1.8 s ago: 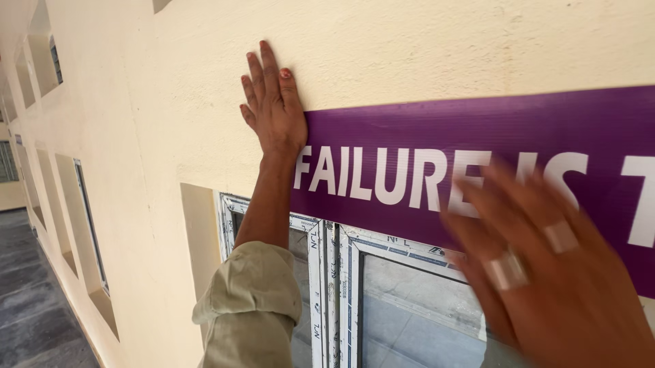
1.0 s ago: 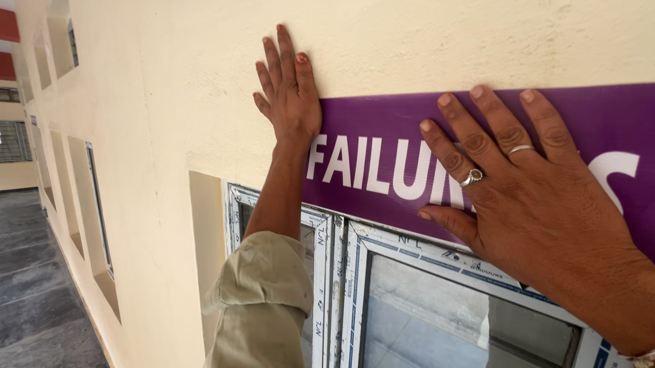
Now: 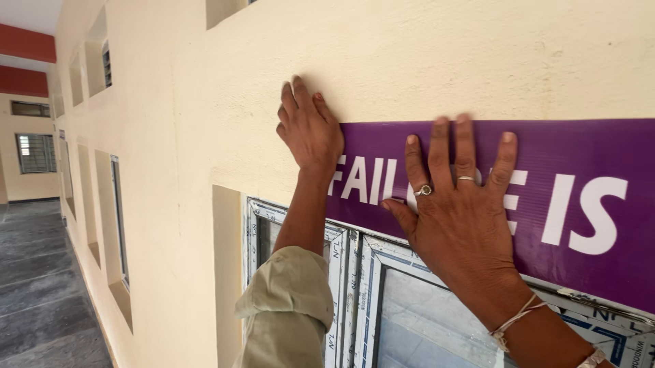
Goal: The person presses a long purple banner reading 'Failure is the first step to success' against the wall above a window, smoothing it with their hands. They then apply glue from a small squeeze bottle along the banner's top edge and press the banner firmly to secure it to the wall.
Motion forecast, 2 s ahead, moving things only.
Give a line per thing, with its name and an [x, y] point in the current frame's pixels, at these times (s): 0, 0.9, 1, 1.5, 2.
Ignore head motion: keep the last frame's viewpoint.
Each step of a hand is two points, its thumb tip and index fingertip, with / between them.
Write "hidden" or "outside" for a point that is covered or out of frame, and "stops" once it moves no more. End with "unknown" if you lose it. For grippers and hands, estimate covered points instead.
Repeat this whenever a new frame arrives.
purple banner with white lettering: [496, 196] [491, 200] [490, 201] [497, 201] [546, 204]
left hand: [317, 76]/[291, 57] [361, 154]/[358, 138] [364, 155]/[355, 135] [368, 128]/[331, 112] [376, 123]/[336, 104]
right hand: [387, 200]/[414, 142] [371, 205]/[376, 147] [368, 204]/[374, 143] [379, 207]/[399, 133] [429, 204]/[418, 140]

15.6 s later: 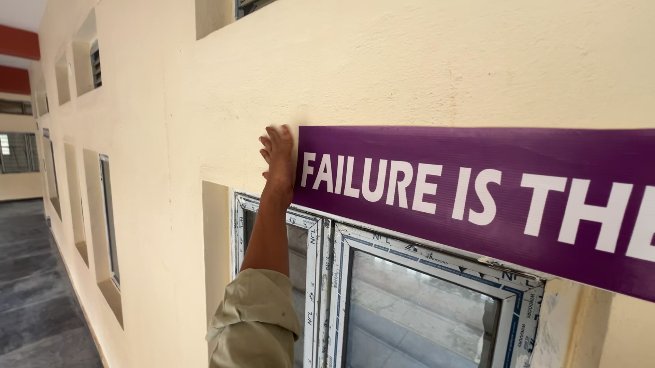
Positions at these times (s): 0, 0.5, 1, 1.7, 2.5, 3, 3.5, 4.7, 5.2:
purple banner with white lettering: [481, 194] [560, 204] outside outside hidden hidden hidden hidden hidden
left hand: [288, 113]/[263, 118] [325, 115]/[268, 111] outside outside unknown

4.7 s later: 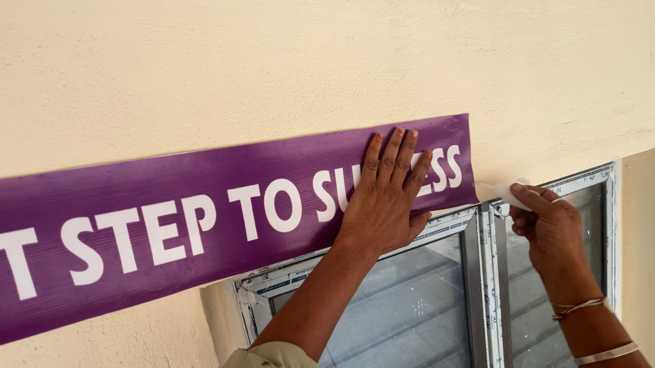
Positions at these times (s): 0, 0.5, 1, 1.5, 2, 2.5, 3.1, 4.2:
purple banner with white lettering: [241, 210] [240, 212] [243, 209] [256, 206] [276, 203] [286, 203] [278, 204] [276, 203]
small white glue squeeze bottle: [514, 194] [513, 164] [514, 117] [503, 94] [510, 139] [520, 177] [531, 220] [496, 285]
left hand: [451, 206]/[446, 129] [449, 181]/[455, 125] [475, 162]/[470, 100] [481, 147]/[480, 80] [489, 151]/[485, 84] [500, 159]/[492, 85] [497, 200]/[485, 96] [501, 162]/[486, 96]
right hand: [513, 187]/[515, 189] [502, 154]/[507, 160] [494, 102]/[506, 110] [481, 74]/[498, 81] [490, 121]/[497, 133] [504, 160]/[506, 172] [537, 212]/[529, 206] [503, 286]/[497, 271]

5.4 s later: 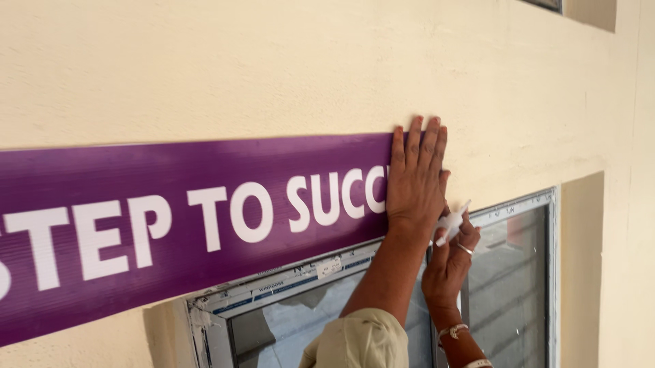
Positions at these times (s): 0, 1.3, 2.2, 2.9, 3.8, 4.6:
purple banner with white lettering: [220, 213] [212, 214] [235, 211] [213, 215] [223, 211] [233, 212]
left hand: [464, 158]/[456, 95] [464, 157]/[462, 100] [465, 155]/[464, 105] [456, 152]/[459, 98] [449, 158]/[457, 104] [467, 154]/[465, 101]
right hand: [444, 216]/[461, 187] [437, 218]/[452, 198] [442, 218]/[455, 196] [440, 227]/[454, 204] stops

